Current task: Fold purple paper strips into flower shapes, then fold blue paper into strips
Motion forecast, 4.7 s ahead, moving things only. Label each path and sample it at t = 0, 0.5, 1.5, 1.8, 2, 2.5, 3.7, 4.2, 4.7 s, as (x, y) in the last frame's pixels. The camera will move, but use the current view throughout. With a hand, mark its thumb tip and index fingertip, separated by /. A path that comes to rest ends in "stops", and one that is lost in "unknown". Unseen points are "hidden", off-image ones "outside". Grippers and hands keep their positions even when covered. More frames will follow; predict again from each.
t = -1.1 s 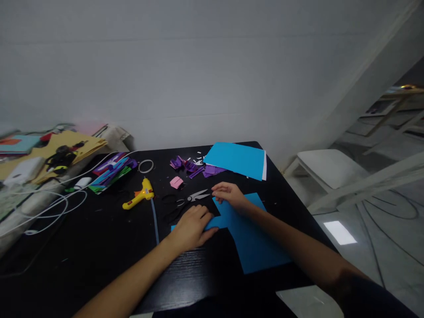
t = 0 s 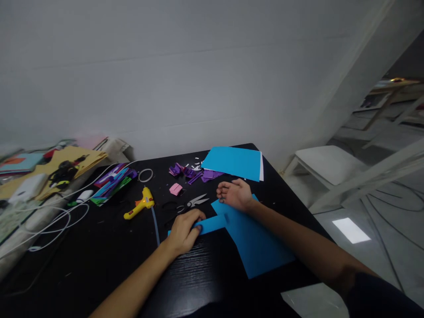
folded blue paper strip: (199, 228) (199, 232) (199, 232) (199, 232) (199, 232) (198, 236) (194, 238) stops
left hand: (200, 226)/(205, 224) (193, 218)/(201, 225) (205, 227)/(209, 225) (216, 241)/(217, 228) (216, 239)/(216, 229) (215, 238)/(210, 231) outside outside outside/(213, 317)
right hand: (231, 179)/(222, 186) (227, 181)/(234, 190) (224, 183)/(235, 192) (223, 183)/(229, 191) (223, 184)/(227, 191) (229, 173)/(226, 190) unknown

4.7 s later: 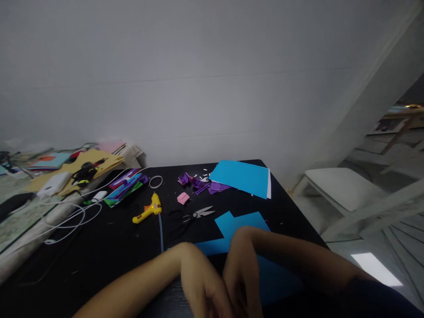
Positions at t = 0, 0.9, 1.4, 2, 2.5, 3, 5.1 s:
left hand: outside (220, 254)/(218, 244) (219, 261)/(215, 243) (215, 236)/(207, 239) (209, 220)/(202, 229) (206, 216)/(206, 228) unknown
right hand: outside (212, 217)/(215, 218) (213, 216)/(215, 218) (213, 213)/(216, 217) (208, 218)/(213, 223) (209, 218)/(213, 222) unknown

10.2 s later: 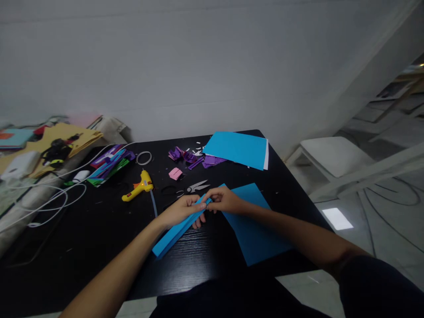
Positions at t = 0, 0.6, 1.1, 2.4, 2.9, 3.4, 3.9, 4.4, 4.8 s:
folded blue paper strip: (181, 227) (181, 228) (181, 228) (180, 228) (180, 228) (181, 229) (185, 233) (187, 237) (187, 238)
right hand: (203, 209)/(201, 203) (206, 195)/(202, 193) (203, 199)/(205, 194) (202, 196)/(209, 204) (202, 196)/(209, 204) (203, 197)/(210, 205) (207, 199)/(211, 207) (206, 200)/(212, 207) (208, 202)/(208, 196)

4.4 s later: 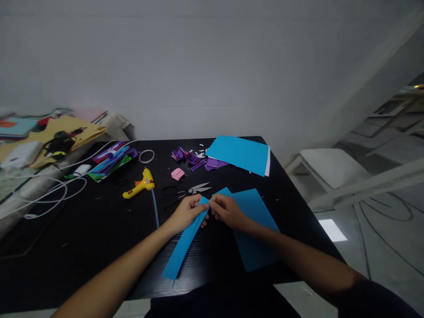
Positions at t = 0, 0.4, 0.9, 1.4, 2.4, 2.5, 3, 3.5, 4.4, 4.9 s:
right hand: (207, 202)/(213, 210) (209, 204)/(209, 199) (210, 205)/(208, 201) (210, 205)/(209, 203) (209, 206)/(208, 204) (209, 206)/(208, 204) (209, 207)/(208, 205) (209, 208)/(209, 203) stops

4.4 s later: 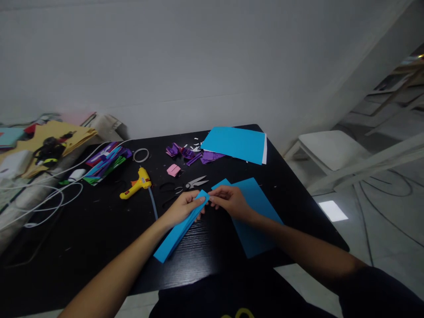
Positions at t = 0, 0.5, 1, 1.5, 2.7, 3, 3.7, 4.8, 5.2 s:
folded blue paper strip: (182, 226) (183, 228) (183, 227) (183, 224) (181, 232) (181, 231) (182, 231) (181, 240) (183, 241)
right hand: (208, 199)/(209, 196) (210, 197)/(209, 195) (208, 198)/(211, 201) (209, 196)/(212, 200) (208, 201)/(210, 206) (209, 200)/(212, 204) (209, 201)/(211, 202) (208, 204)/(206, 200) (208, 203)/(207, 201)

